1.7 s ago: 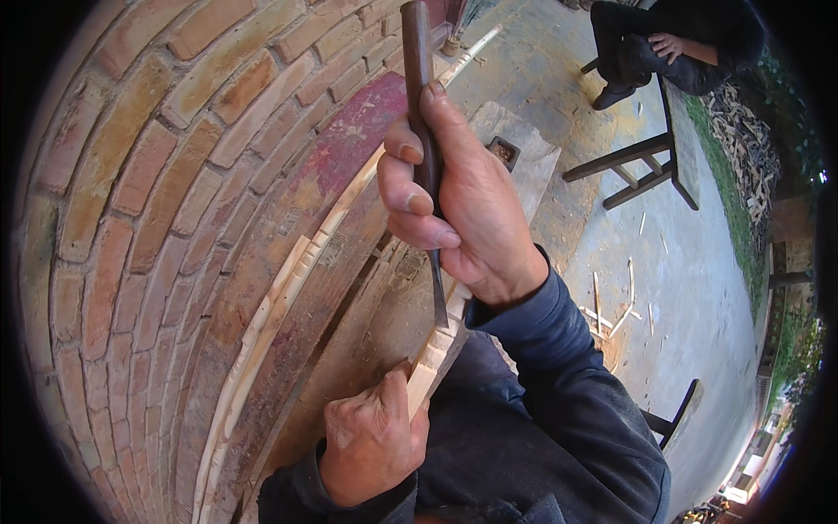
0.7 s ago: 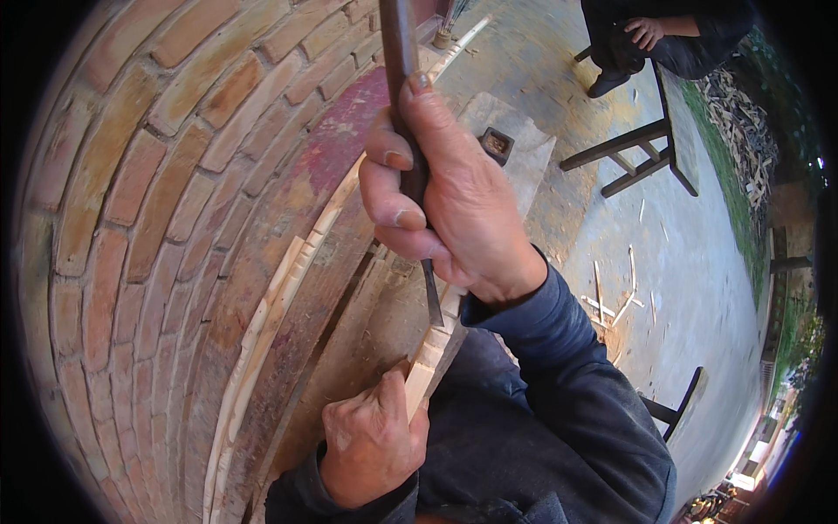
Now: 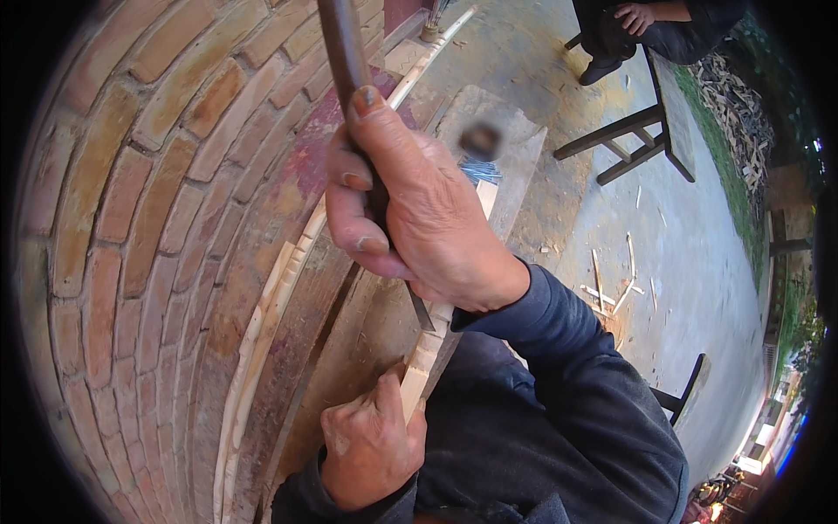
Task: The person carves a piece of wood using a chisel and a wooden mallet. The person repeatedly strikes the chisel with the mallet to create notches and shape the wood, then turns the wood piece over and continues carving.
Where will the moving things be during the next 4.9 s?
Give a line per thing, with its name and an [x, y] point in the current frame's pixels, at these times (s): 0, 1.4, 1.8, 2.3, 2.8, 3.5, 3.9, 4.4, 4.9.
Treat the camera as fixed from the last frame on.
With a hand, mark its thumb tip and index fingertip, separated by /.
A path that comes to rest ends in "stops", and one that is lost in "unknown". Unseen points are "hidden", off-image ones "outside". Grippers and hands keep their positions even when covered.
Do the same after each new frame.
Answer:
chisel with dark wooden handle: [368, 164] [400, 153] [381, 161] [392, 167] [462, 169] [465, 151] [448, 153] [431, 161] [558, 198]
straight notched wooden piece: [416, 376] [413, 374] [412, 375] [411, 376] [409, 374] [407, 373] [407, 374] [407, 375] [386, 370]
right hand: [393, 73]/[365, 177] [417, 74]/[337, 160] [394, 71]/[336, 167] [403, 56]/[351, 178] [528, 79]/[429, 201] [519, 62]/[458, 163] [486, 61]/[432, 161] [476, 48]/[399, 182] [641, 184]/[502, 251]

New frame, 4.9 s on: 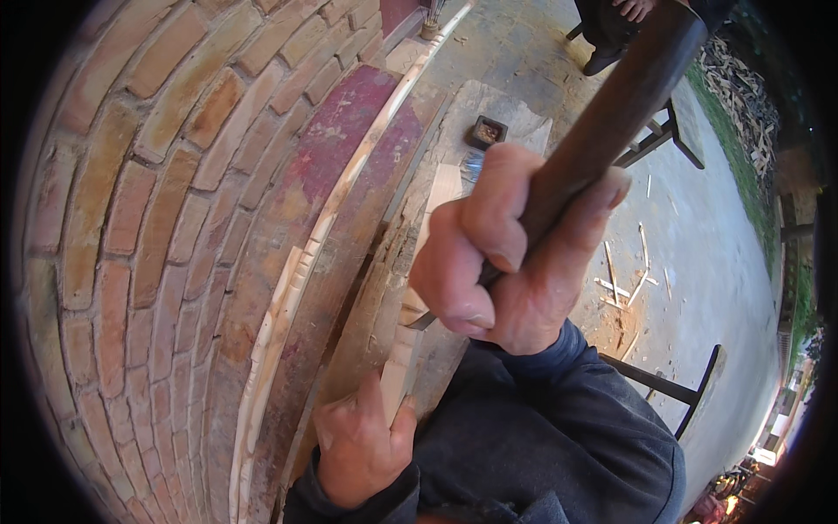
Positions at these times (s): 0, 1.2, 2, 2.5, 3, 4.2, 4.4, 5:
chisel with dark wooden handle: [557, 190] [505, 151] [522, 182] [516, 181] [514, 183] [587, 80] [559, 83] [584, 108]
straight notched wooden piece: [395, 372] [435, 376] [429, 374] [427, 375] [426, 375] [406, 373] [396, 374] [377, 379]
left hand: [412, 405]/[386, 380] [440, 405]/[417, 383] [430, 403]/[409, 380] [429, 403]/[407, 380] [428, 404]/[406, 393] [418, 419]/[383, 396] [403, 446]/[369, 429] [382, 483]/[347, 456]
right hand: [644, 171]/[500, 249] [547, 84]/[492, 91] [582, 111]/[545, 178] [577, 106]/[536, 176] [576, 106]/[536, 179] [629, 51]/[583, 69] [588, 44]/[547, 74] [624, 74]/[581, 97]

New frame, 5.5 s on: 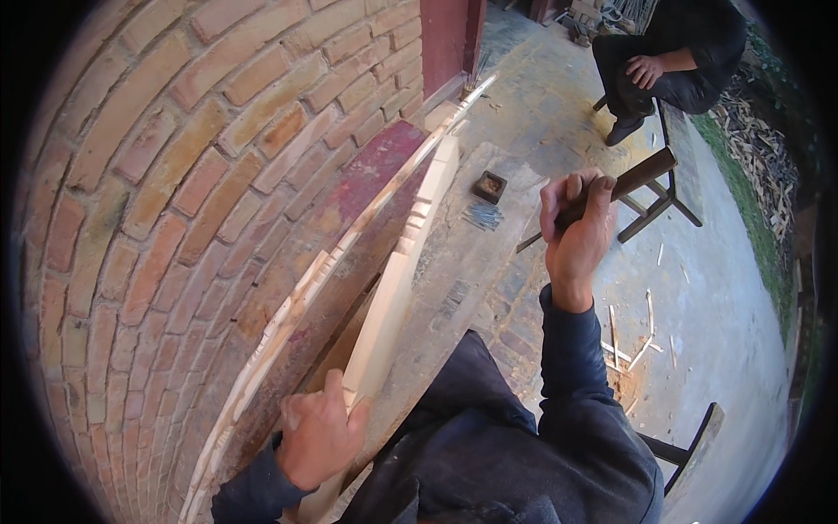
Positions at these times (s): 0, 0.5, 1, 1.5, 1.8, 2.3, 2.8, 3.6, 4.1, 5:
chisel with dark wooden handle: [583, 204] [594, 234] [528, 186] [346, 186] [338, 190] [340, 193] [338, 197] [303, 213] [343, 200] [319, 201]
straight notched wooden piece: [382, 314] [420, 270] [420, 273] [410, 299] [406, 305] [407, 304] [405, 309] [398, 320] [392, 301] [398, 305]
left hand: [364, 404]/[342, 395] [391, 353]/[370, 339] [376, 402]/[356, 378] [381, 401]/[358, 392] [378, 395]/[356, 390] [376, 395]/[355, 389] [375, 399]/[355, 387] [377, 399]/[355, 387] [374, 393]/[354, 384] [377, 399]/[354, 390]
right hand: [617, 178]/[577, 192] [653, 214]/[586, 206] [556, 134]/[518, 160] [354, 137]/[321, 172] [346, 140]/[315, 186] [345, 139]/[321, 188] [340, 138]/[321, 191] [291, 153]/[295, 225] [349, 140]/[328, 173] [319, 142]/[304, 198]

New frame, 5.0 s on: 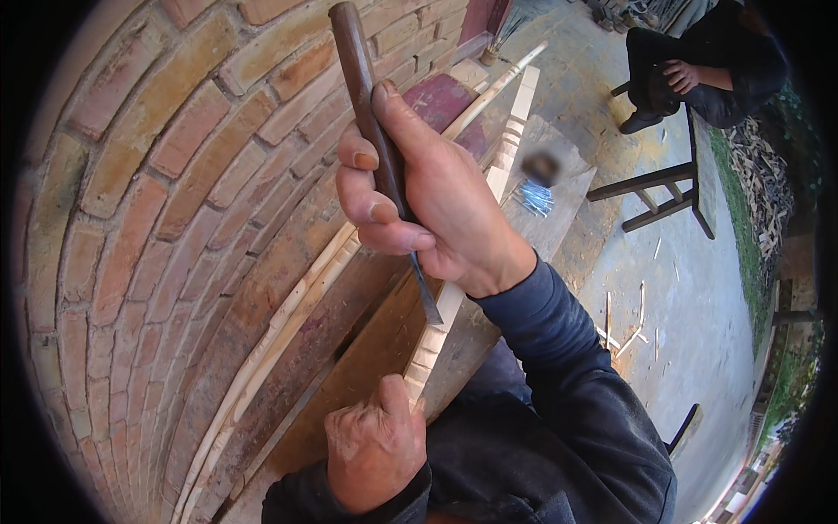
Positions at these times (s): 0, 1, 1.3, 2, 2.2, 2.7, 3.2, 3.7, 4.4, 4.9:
chisel with dark wooden handle: [388, 170] [416, 169] [402, 176] [426, 186] [464, 162] [427, 179] [499, 177] [547, 174] [604, 186] [393, 152]
straight notched wooden piece: [449, 300] [445, 310] [444, 311] [426, 345] [433, 324] [427, 340] [423, 346] [424, 336] [446, 304] [451, 299]
right hand: [394, 84]/[365, 164] [436, 61]/[385, 174] [417, 77]/[377, 192] [469, 91]/[419, 232] [509, 67]/[431, 188] [459, 80]/[436, 236] [555, 126]/[464, 252] [635, 180]/[520, 242] [643, 200]/[540, 252] [402, 76]/[346, 156]

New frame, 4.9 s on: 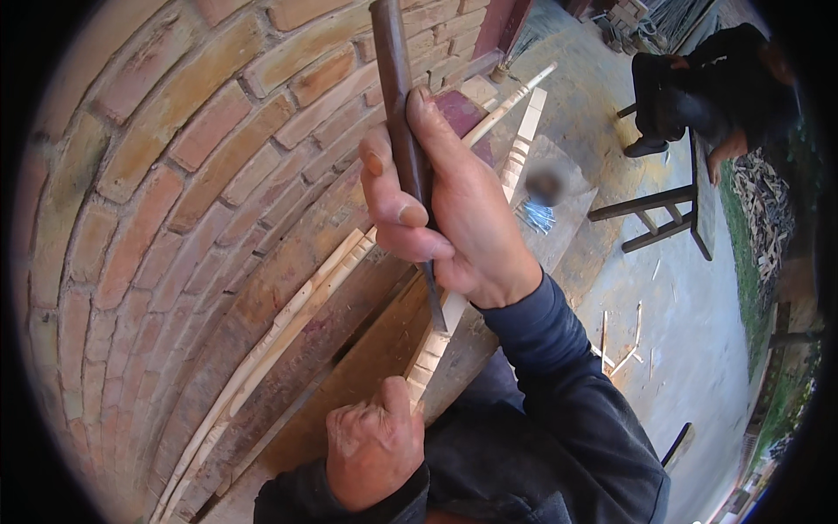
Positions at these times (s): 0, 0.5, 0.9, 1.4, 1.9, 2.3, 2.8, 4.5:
chisel with dark wooden handle: [412, 164] [380, 177] [383, 178] [389, 173] [389, 172] [395, 173] [393, 173] [332, 185]
straight notched wooden piece: [453, 307] [452, 313] [450, 313] [448, 310] [447, 311] [446, 311] hidden [435, 336]
right hand: [424, 94]/[370, 165] [389, 97]/[339, 183] [395, 96]/[342, 180] [403, 91]/[350, 175] [404, 85]/[354, 181] [411, 92]/[355, 168] [407, 95]/[355, 169] [332, 135]/[348, 255]

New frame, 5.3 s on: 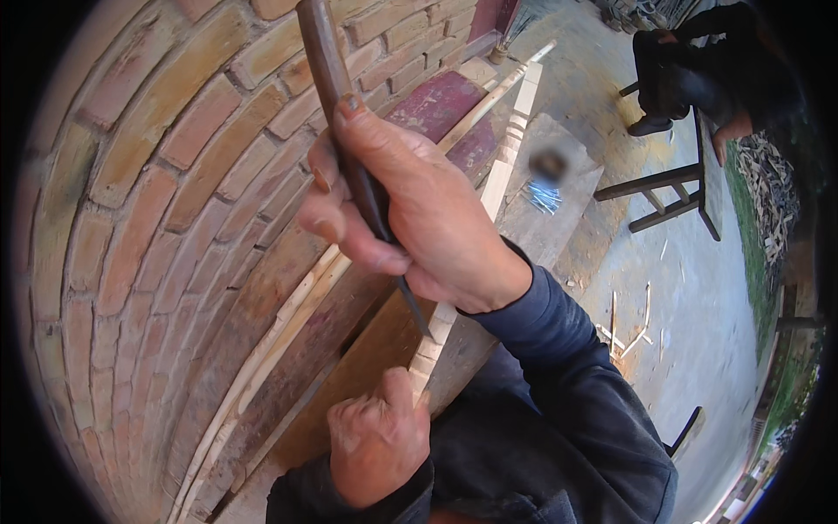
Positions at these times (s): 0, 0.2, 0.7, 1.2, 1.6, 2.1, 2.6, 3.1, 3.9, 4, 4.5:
chisel with dark wooden handle: [363, 181] [380, 169] [389, 172] [354, 179] [360, 184] [359, 190] [655, 127] [620, 118] [363, 175] [343, 182] [352, 189]
straight notched wooden piece: [444, 316] [445, 308] [449, 300] [446, 310] [443, 315] [444, 320] [466, 235] [463, 248] [451, 301] stops
right hand: [377, 79]/[329, 175] [395, 83]/[360, 173] [402, 85]/[374, 169] [363, 81]/[341, 188] [377, 89]/[353, 183] [363, 99]/[342, 211] [704, 109]/[663, 110] [610, 106]/[601, 120] [363, 88]/[321, 173] [350, 92]/[300, 179] [346, 103]/[304, 198]

